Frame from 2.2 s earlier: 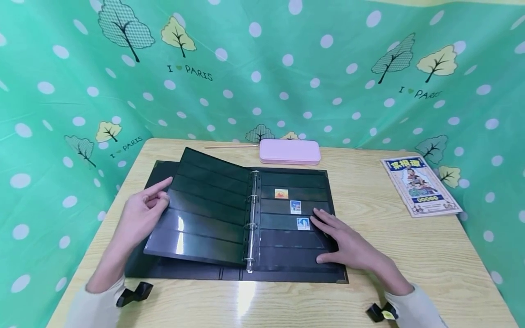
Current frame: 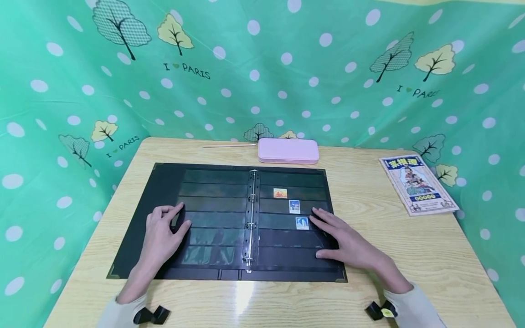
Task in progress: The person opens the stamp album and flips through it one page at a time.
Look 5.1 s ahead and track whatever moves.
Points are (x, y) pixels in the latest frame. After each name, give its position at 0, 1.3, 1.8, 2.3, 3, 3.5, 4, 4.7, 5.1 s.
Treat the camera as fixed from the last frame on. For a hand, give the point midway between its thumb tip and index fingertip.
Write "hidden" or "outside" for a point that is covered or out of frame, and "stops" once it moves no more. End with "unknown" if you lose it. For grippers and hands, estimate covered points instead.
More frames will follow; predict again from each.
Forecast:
black album page with three stamps: (294, 220) (294, 220) (294, 220) (294, 218) (296, 217) (294, 216) (281, 220) (267, 218) (263, 220)
left hand: (180, 214) (178, 214) (179, 214) (179, 214) (182, 214) (207, 211) (240, 213) (255, 217) (244, 216)
right hand: (310, 236) (317, 189) (317, 190) (316, 191) (331, 196) (325, 212) (301, 229) (283, 237) (287, 235)

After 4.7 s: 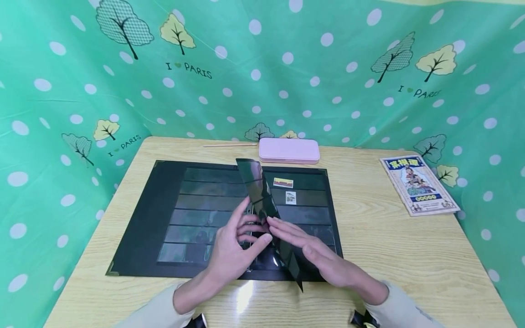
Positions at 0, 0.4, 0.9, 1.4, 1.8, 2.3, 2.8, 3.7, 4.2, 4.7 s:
black album page with three stamps: (267, 217) (264, 219) (243, 209) (222, 204) (220, 203) (208, 203) (203, 212) (211, 216) stops
left hand: (256, 216) (245, 215) (212, 194) (191, 187) (189, 179) (171, 180) (162, 194) (174, 210) (187, 213) (191, 214)
right hand: (283, 236) (288, 234) (300, 220) (311, 229) (312, 232) (311, 232) (312, 232) (311, 232) (312, 232) (316, 222)

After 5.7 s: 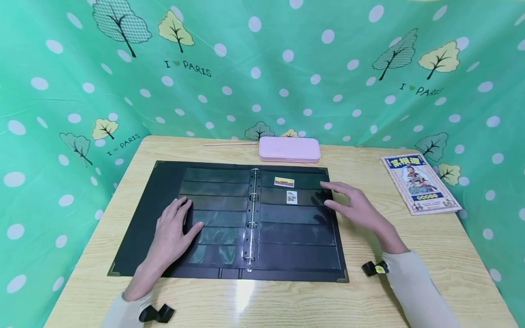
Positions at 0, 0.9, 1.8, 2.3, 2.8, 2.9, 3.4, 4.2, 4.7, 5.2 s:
black album page with yellow-red and white stamps: (296, 218) (296, 218) (296, 218) (296, 218) (296, 217) (297, 218) (298, 216) (278, 219) (271, 219) (263, 217)
left hand: (191, 213) (194, 214) (194, 214) (194, 214) (195, 214) (195, 214) (198, 214) (252, 208) (253, 205) (240, 201)
right hand: (321, 193) (319, 186) (315, 193) (315, 192) (328, 185) (331, 187) (343, 188) (309, 204) (303, 208) (318, 200)

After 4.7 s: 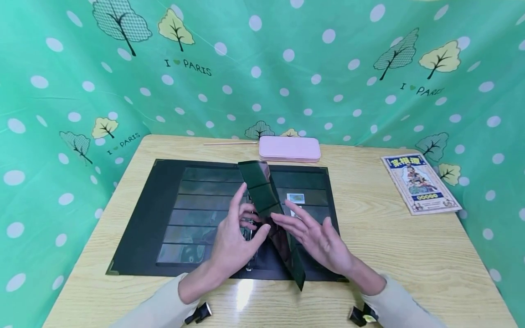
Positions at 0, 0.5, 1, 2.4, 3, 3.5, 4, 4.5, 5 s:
black album page with yellow-red and white stamps: (271, 219) (263, 217) (242, 209) (220, 209) (220, 201) (207, 203) (200, 209) (204, 213) (209, 215)
left hand: (253, 205) (240, 201) (211, 188) (189, 187) (195, 170) (175, 172) (164, 184) (166, 195) (168, 201)
right hand: (303, 208) (318, 200) (315, 198) (309, 222) stops

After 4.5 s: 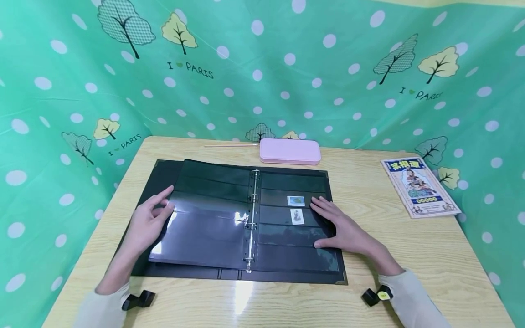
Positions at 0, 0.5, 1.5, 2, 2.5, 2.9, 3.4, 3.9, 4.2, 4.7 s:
left hand: (167, 196) (169, 203) (172, 206) (174, 207) (177, 210) stops
right hand: (309, 225) (309, 225) (309, 224) (309, 224) (309, 225) (310, 223) (318, 207) (316, 195) stops

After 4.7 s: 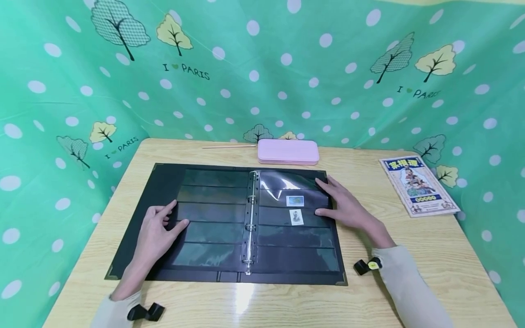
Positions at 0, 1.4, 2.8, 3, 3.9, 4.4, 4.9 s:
black album page with blue and white stamps: (294, 220) (293, 218) (258, 222) (253, 219) (218, 212) (218, 205) (203, 208)
left hand: (175, 213) (195, 210) (237, 213) (228, 209) (183, 194) (187, 180) (164, 182)
right hand: (314, 195) (340, 199) (310, 208) (307, 211) (305, 229) unknown

